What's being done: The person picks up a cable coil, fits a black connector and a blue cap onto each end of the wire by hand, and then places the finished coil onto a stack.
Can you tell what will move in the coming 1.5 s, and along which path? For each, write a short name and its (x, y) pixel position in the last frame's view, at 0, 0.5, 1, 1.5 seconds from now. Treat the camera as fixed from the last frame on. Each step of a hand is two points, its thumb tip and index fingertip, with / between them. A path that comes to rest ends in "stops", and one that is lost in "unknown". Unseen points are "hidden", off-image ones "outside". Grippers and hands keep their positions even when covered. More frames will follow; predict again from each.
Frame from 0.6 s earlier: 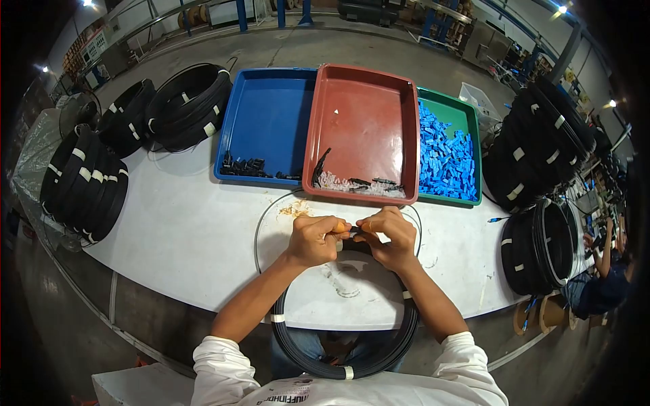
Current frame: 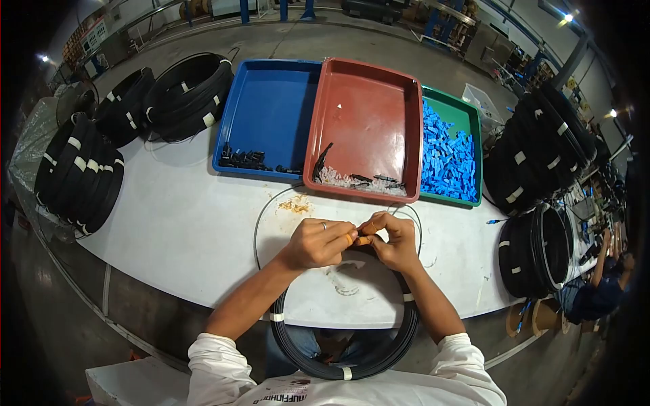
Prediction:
right hand: (358, 240)/(367, 233) (368, 229)/(371, 231) (358, 241)/(365, 237) (364, 235)/(368, 232)

